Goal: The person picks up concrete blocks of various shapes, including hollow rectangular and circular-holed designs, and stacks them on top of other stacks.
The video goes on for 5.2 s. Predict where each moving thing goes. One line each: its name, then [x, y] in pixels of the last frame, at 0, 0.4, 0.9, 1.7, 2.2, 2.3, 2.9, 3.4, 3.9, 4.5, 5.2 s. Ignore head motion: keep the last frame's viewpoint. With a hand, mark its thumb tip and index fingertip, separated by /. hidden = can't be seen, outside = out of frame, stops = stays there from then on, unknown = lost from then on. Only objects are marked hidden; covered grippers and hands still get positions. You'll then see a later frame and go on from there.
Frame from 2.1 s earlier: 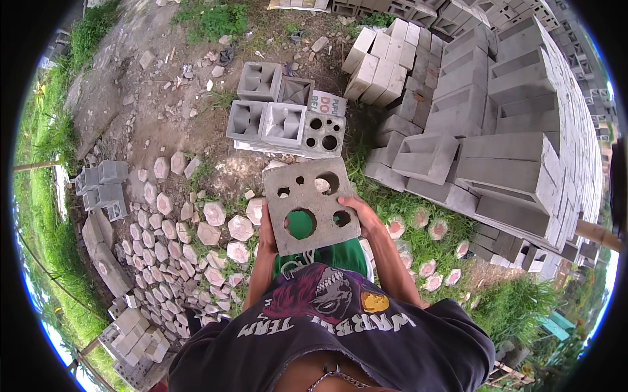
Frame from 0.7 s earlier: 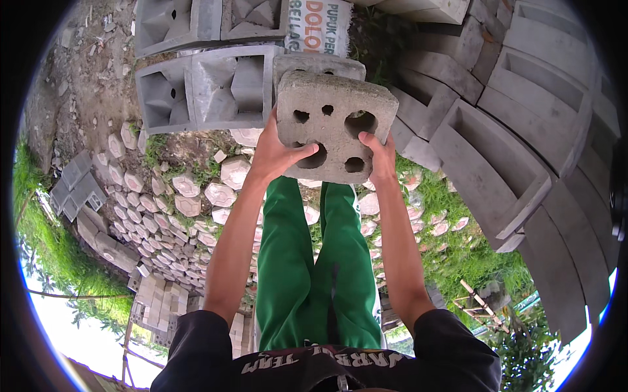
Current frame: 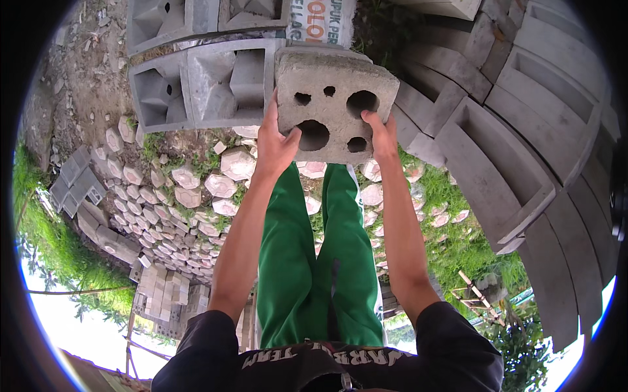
brownish-grey concrete block with five round holes: [332, 108] [332, 108] [327, 107] [325, 102] [338, 121] [338, 121] [338, 121] [338, 121] hidden hidden hidden
left hand: [295, 130]/[278, 93] [300, 124]/[279, 89] [295, 122]/[273, 83] [284, 113]/[266, 88] [314, 167]/[310, 159] [333, 189]/[334, 188] [398, 260]/[357, 264] [392, 301]/[379, 296] [389, 320]/[393, 318] [406, 321]/[409, 317] [416, 314]/[413, 313]
right hand: [365, 114]/[370, 99] [366, 109]/[369, 94] [361, 109]/[366, 95] [345, 100]/[364, 79] [399, 162]/[382, 174] [423, 183]/[405, 194] [388, 296]/[384, 287] [358, 323]/[354, 317] [370, 328]/[368, 322] [379, 327]/[379, 322] [381, 330]/[381, 325]

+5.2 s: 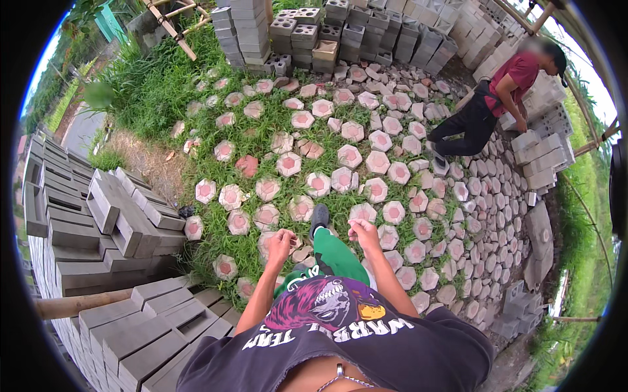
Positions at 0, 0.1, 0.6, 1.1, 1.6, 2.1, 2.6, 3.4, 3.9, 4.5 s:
left hand: [288, 233]/[294, 237] [296, 222]/[299, 223] [308, 150]/[301, 152] [334, 86]/[324, 94] [331, 68]/[333, 75] [347, 45]/[343, 46] [344, 30]/[341, 33] [344, 30]/[340, 34] [347, 33]/[340, 35] [349, 33]/[345, 35]
right hand: [353, 222]/[349, 223] [352, 204]/[347, 208] [364, 137]/[360, 146] [365, 99]/[366, 106] [371, 74]/[368, 78] [377, 41]/[378, 45] [379, 38]/[380, 42] [370, 36]/[370, 41] [360, 36]/[364, 42] [364, 39]/[366, 41]

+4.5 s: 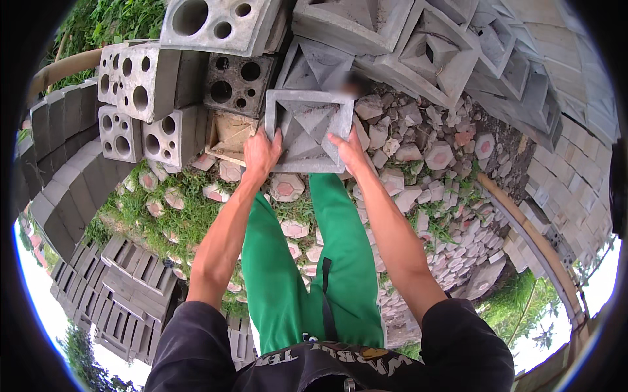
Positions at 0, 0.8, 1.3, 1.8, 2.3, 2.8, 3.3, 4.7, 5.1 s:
grey square concrete block with X pattern: [308, 130] [258, 286] [229, 342] [217, 338] [231, 352] [252, 365] [259, 365] [289, 371] [295, 374]
left hand: [279, 132]/[267, 136] [251, 299]/[251, 294] [238, 349]/[244, 341] [232, 346]/[228, 337] [249, 353]/[245, 345] [266, 367]/[261, 360] [271, 367]/[267, 361] [300, 371]/[297, 367] [304, 375]/[301, 371]
right hand: [329, 135]/[342, 117] [274, 282]/[265, 250] [221, 337]/[215, 326] [204, 333]/[205, 326] [221, 356]/[222, 347] [242, 366]/[242, 358] [252, 367]/[252, 360] [282, 371]/[283, 367] [288, 374]/[288, 369]

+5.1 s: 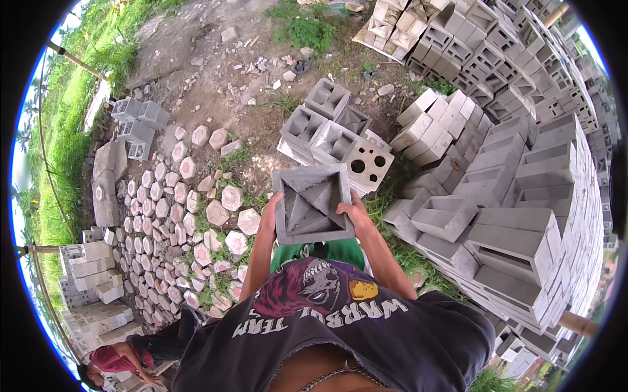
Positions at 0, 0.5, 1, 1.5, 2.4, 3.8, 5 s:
grey square concrete block with X pattern: [313, 203] [319, 161] [320, 148] [319, 148] [331, 143] [331, 138] [337, 137]
left hand: [278, 193]/[290, 195] [300, 161]/[301, 166] [306, 145]/[297, 147] [304, 146]/[296, 148] [317, 141]/[312, 137] [331, 107]/[330, 113] [366, 131]/[358, 135]
right hand: [338, 210]/[342, 188] [339, 173]/[352, 160] [337, 162]/[344, 159] [333, 161]/[341, 162] [343, 155]/[351, 158] [326, 156]/[328, 161] [341, 158]/[332, 161]

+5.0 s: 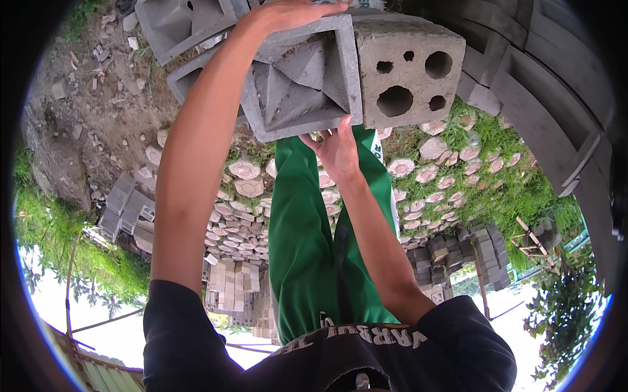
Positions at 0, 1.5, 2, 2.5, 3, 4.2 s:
brownish-grey concrete block with five round holes: [408, 73] [408, 73] [411, 76] [417, 71] [408, 73] [463, 172]
grey square concrete block with X pattern: [299, 78] [313, 80] stops
left hand: [351, 5]/[328, 7] [403, 13]/[373, 5] [430, 35]/[397, 21] [426, 27]/[397, 18] [408, 27]/[378, 21] [427, 208]/[403, 214]
right hand: [351, 116]/[327, 104] [416, 140]/[395, 130] [434, 115]/[405, 77] [431, 111]/[410, 76] [424, 114]/[405, 85] [400, 261]/[393, 259]

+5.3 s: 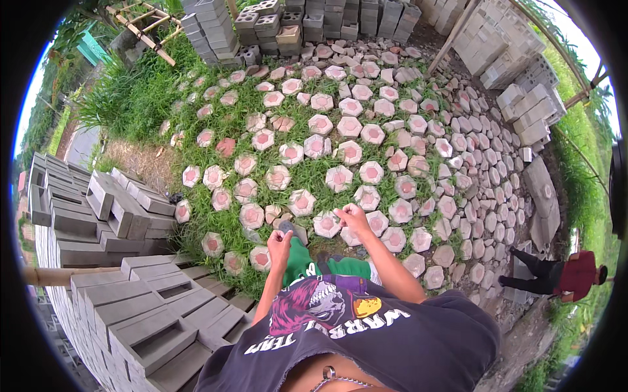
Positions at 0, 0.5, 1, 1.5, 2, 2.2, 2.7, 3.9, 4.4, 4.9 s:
light grey concrete block with four round holes: hidden outside outside outside hidden hidden hidden outside [295, 18] [280, 3]
left hand: [291, 231]/[284, 240] [266, 152]/[259, 163] [266, 78]/[264, 87] [277, 45]/[279, 49] [278, 20]/[278, 23] [279, 19]/[279, 23] [286, 16]/[285, 20] [290, 3]/[288, 6] [291, 24]/[287, 30] [282, 12]/[278, 20]
right hand: [337, 210]/[342, 213] [326, 155]/[325, 167] [310, 76]/[308, 79] [300, 42]/[299, 45] [299, 18]/[298, 20] [301, 16]/[300, 19] [308, 12]/[308, 15] [304, 3]/[308, 5] [305, 20]/[310, 25] [291, 4]/[291, 5]

